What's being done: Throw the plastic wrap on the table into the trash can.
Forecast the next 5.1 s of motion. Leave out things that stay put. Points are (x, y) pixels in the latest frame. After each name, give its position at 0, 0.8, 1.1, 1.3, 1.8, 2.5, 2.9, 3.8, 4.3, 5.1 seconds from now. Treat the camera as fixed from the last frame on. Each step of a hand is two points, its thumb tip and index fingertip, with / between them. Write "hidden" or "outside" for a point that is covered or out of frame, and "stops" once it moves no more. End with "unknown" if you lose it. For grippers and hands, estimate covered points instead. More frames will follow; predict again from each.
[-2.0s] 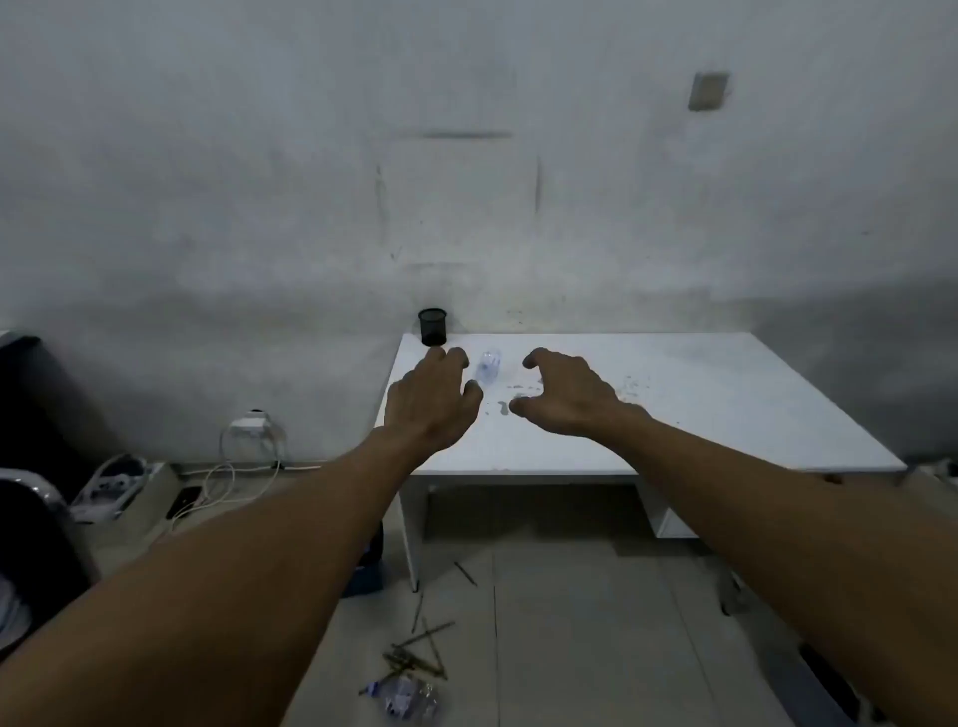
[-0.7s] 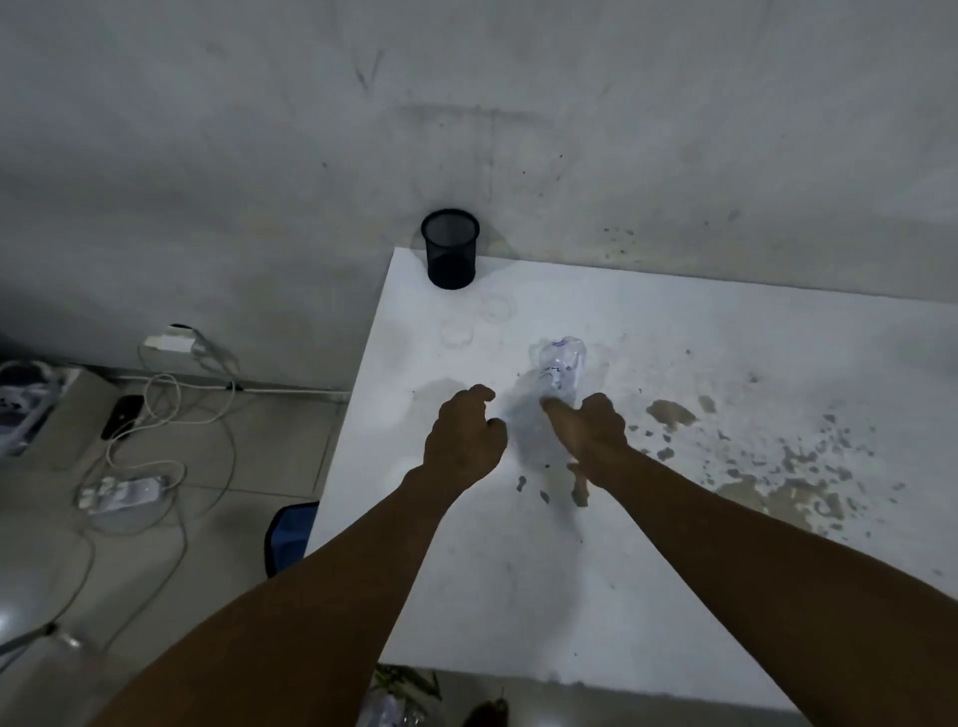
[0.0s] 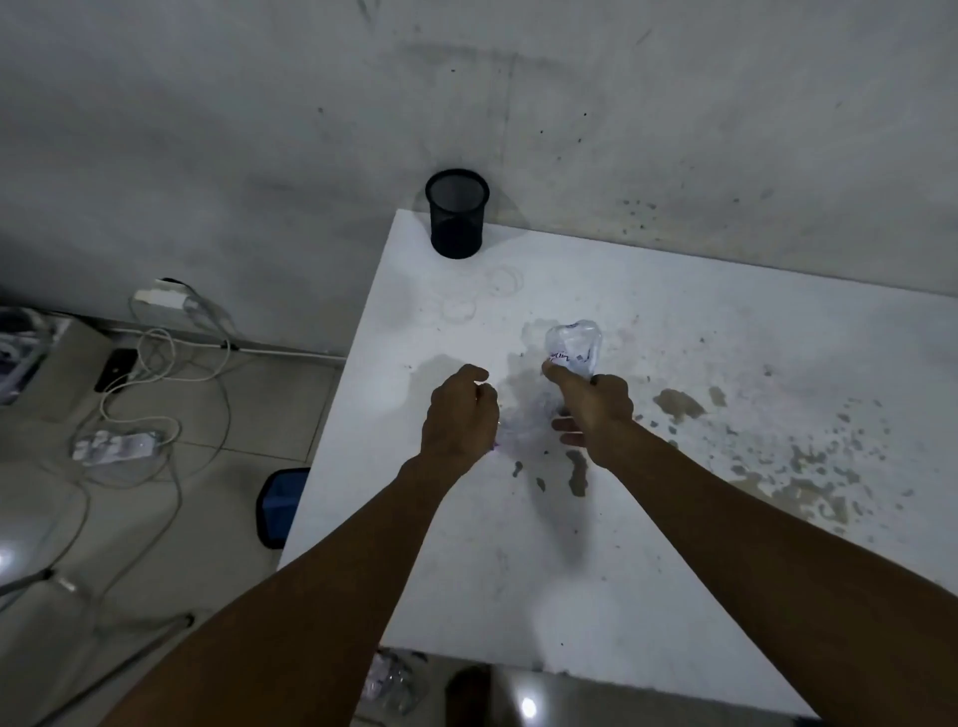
crumpled clear plastic wrap: (569, 354) (462, 681) outside outside (134, 674) (255, 605) (270, 576) (287, 537) (308, 534) hidden
blue trash can swing lid: (284, 504) (284, 504) (284, 504) (284, 504) (284, 504) (284, 504) (284, 504) (308, 488) (306, 495) (301, 507)
left hand: (479, 386)/(484, 375) outside outside outside outside/(108, 726) (233, 621)/(237, 610) (241, 588)/(250, 587) (265, 542)/(267, 541) (301, 538)/(298, 535) (308, 523)/(303, 531)
right hand: (540, 361)/(564, 385) (432, 718)/(456, 699) outside outside (194, 712)/(238, 678) (305, 593)/(314, 563) (320, 536)/(327, 505) (325, 522)/(345, 486) stops

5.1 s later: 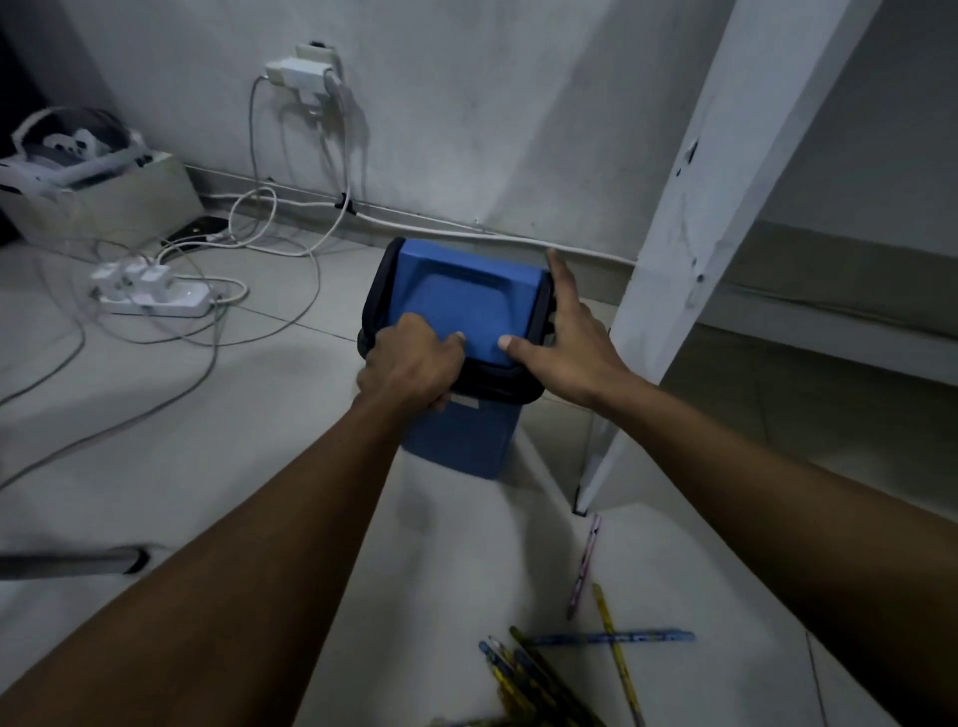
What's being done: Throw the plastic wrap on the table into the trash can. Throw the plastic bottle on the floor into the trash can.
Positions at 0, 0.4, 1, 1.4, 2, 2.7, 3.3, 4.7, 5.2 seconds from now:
clear plastic bottle with blue cap: outside outside outside outside (543, 699) (502, 278) (477, 311) hidden hidden
blue trash can swing lid: (464, 301) (464, 301) (464, 301) (464, 301) (464, 301) (464, 301) (445, 241) (457, 260) (433, 315)
left hand: (464, 326)/(441, 357) (474, 344)/(446, 353) (456, 610)/(439, 603) (436, 650)/(427, 636) (420, 489)/(418, 496) (406, 325)/(375, 254) (395, 305)/(359, 282) (397, 304)/(360, 275) (408, 298)/(368, 228)
right hand: (499, 340)/(555, 246) (514, 369)/(550, 268) (474, 718)/(484, 668) outside/(467, 722) (439, 696)/(452, 578) (494, 236)/(560, 169) (439, 357)/(482, 262) (373, 359)/(423, 402) (441, 315)/(444, 280)

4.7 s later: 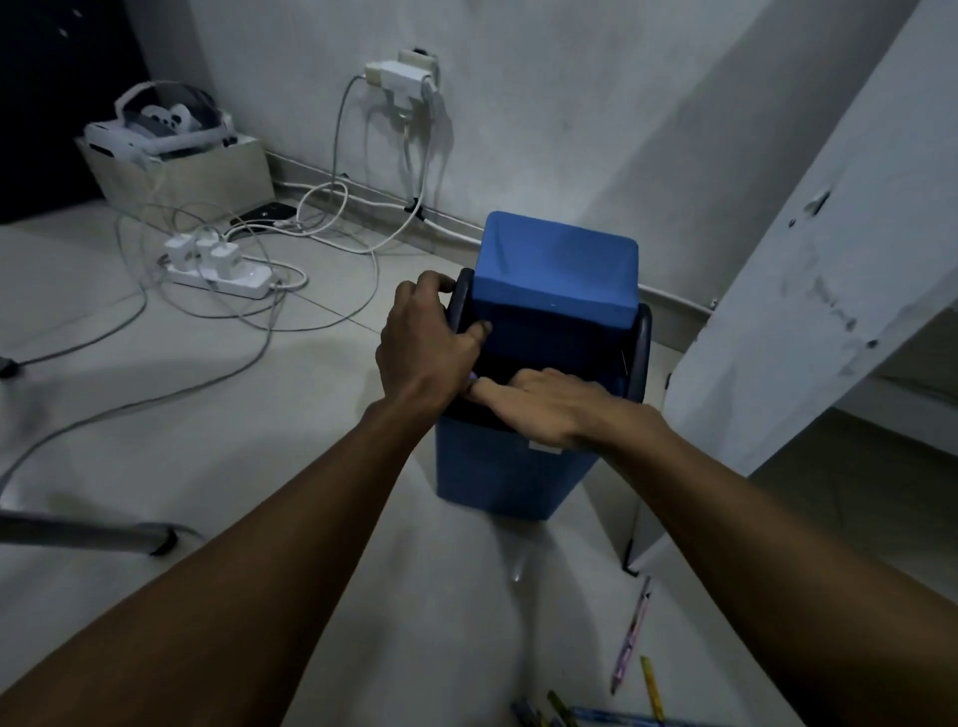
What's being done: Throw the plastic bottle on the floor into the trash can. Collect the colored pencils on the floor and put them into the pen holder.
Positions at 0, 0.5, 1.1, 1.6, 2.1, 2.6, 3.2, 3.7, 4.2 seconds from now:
blue trash can swing lid: (555, 282) (526, 336) (536, 346) stops
bunch of blue, yellow and pink pencils: hidden hidden hidden hidden (607, 720) (612, 712) outside outside (553, 681)
left hand: (487, 318)/(451, 283) (506, 315)/(473, 236) (505, 302)/(484, 246) (569, 563)/(564, 560) (559, 693)/(558, 695) (629, 725)/outside (566, 664)/(579, 693) (649, 682)/(645, 726) (569, 626)/(571, 640)
right hand: (458, 373)/(501, 427) (549, 339)/(553, 302) (571, 369)/(602, 280) (661, 695)/(647, 633) outside/(651, 702) outside outside outside (601, 643)/(632, 663)

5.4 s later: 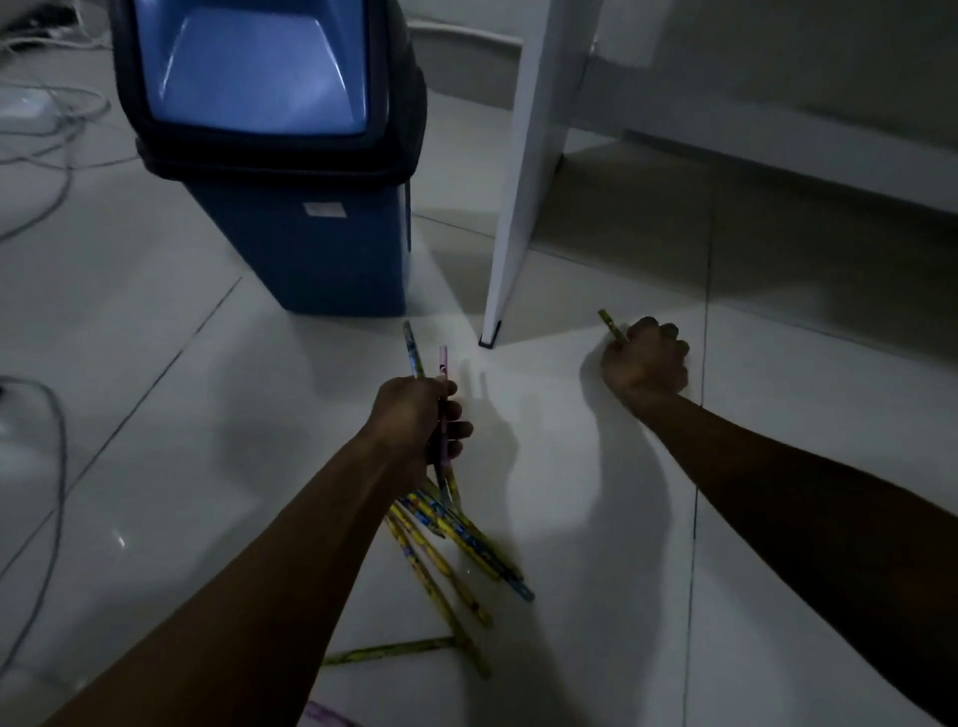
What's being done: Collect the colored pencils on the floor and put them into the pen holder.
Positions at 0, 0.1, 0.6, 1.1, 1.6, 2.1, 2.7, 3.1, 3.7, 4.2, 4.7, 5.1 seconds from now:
bunch of blue, yellow and pink pencils: (436, 412) (435, 419) (369, 458) (245, 505) (246, 505) (159, 660) (141, 700) (346, 640) (319, 592) (243, 634) (334, 593) (386, 555)
bunch of green, yellow and blue pencils: (467, 540) (467, 540) (467, 540) (467, 540) (467, 540) (467, 540) (467, 540) (541, 609) (536, 585) (456, 534) (524, 519) (538, 518)
left hand: (445, 385)/(460, 391) (443, 391)/(460, 398) (376, 434)/(388, 436) (245, 457)/(246, 478) (247, 461)/(255, 483) (222, 589)/(194, 624) (209, 641)/(208, 670) (379, 685)/(377, 618) (309, 606)/(305, 576) (265, 597)/(282, 603) (389, 544)/(358, 576) (463, 552)/(403, 546)
right hand: (620, 338)/(637, 335) (619, 336)/(635, 333) (499, 415)/(500, 410) (303, 647)/(306, 653) outside (315, 699)/outside (315, 723)/(337, 696) (505, 624)/(476, 634) (484, 600)/(496, 623) (422, 592)/(443, 562) (493, 546)/(490, 554) (511, 527)/(511, 541)

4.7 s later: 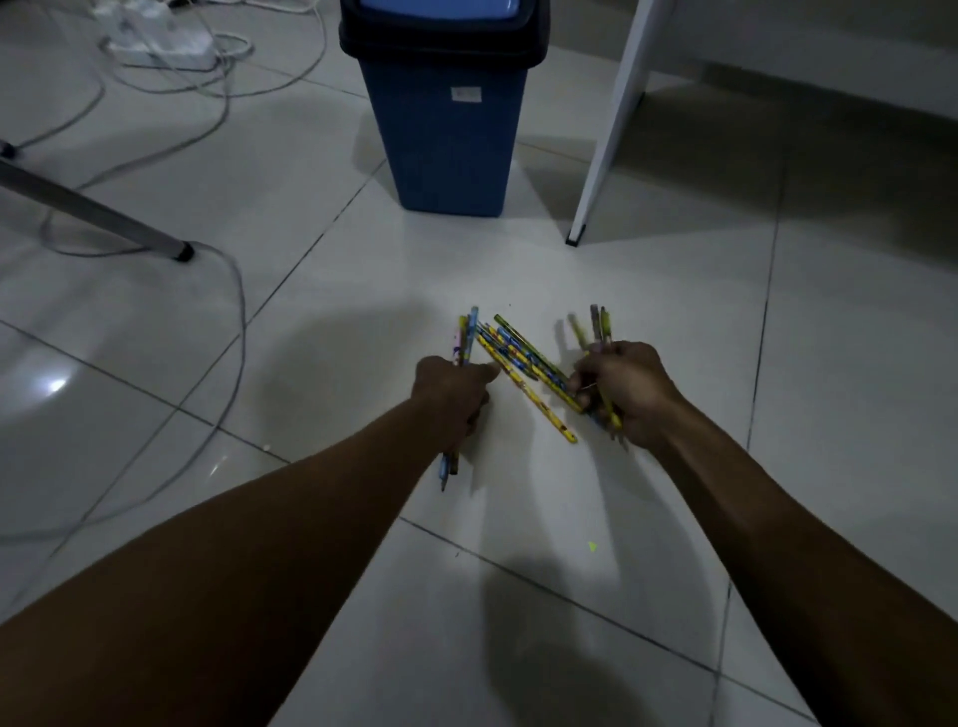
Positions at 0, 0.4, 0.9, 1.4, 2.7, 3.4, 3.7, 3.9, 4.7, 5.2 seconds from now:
bunch of blue, yellow and pink pencils: (458, 394) (494, 380) (448, 386) (463, 367) (517, 365) (495, 325) (477, 310) (418, 275) (469, 352) (465, 336)
bunch of green, yellow and blue pencils: (603, 375) (614, 381) (576, 357) (553, 369) (631, 404) (576, 404) (570, 402) (586, 419) (561, 415) (588, 399)
left hand: (500, 363)/(478, 382) (557, 380)/(506, 377) (460, 344)/(465, 365) (498, 324)/(472, 347) (527, 362)/(511, 363) (502, 304)/(517, 319) (483, 287)/(499, 295) (420, 251)/(431, 260) (520, 306)/(495, 328) (484, 293)/(494, 315)
right hand: (585, 371)/(585, 370) (598, 364)/(600, 368) (536, 366)/(558, 364) (534, 388)/(564, 363) (608, 380)/(604, 383) (521, 382)/(538, 402) (524, 379)/(523, 402) (542, 402)/(531, 428) (525, 378)/(505, 406) (557, 360)/(543, 393)

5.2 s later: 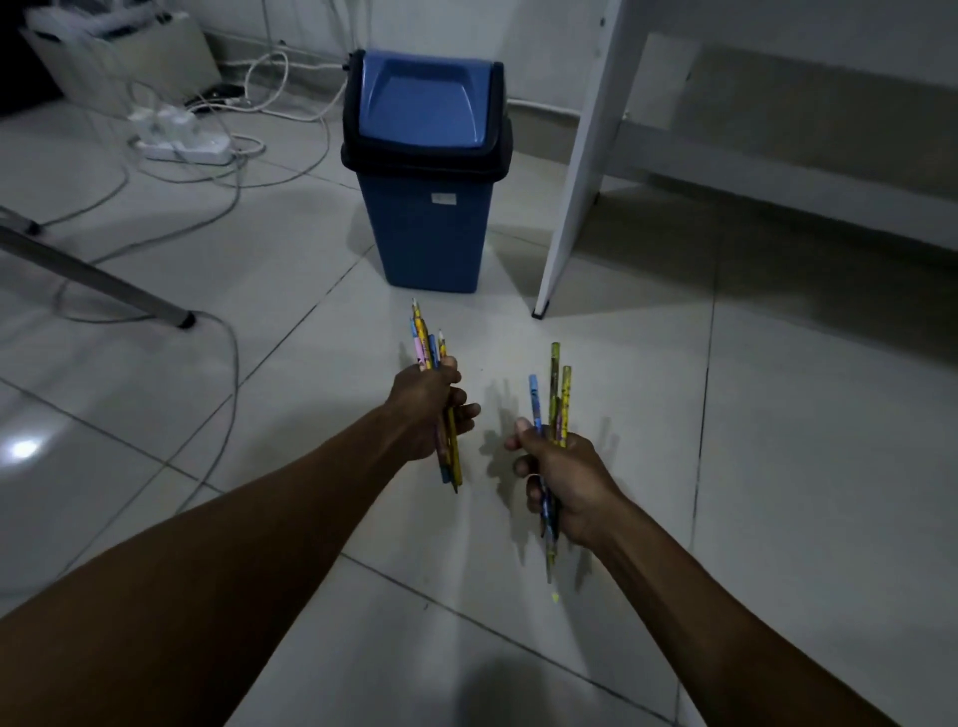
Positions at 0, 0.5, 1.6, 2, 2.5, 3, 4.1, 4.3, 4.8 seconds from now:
bunch of blue, yellow and pink pencils: (437, 397) (446, 357) hidden hidden hidden hidden outside outside outside
bunch of green, yellow and blue pencils: (551, 456) (582, 424) hidden hidden hidden hidden outside outside outside
left hand: (455, 360)/(463, 379) (489, 306)/(460, 335) unknown
right hand: (517, 418)/(505, 448) (546, 370)/(568, 411) unknown

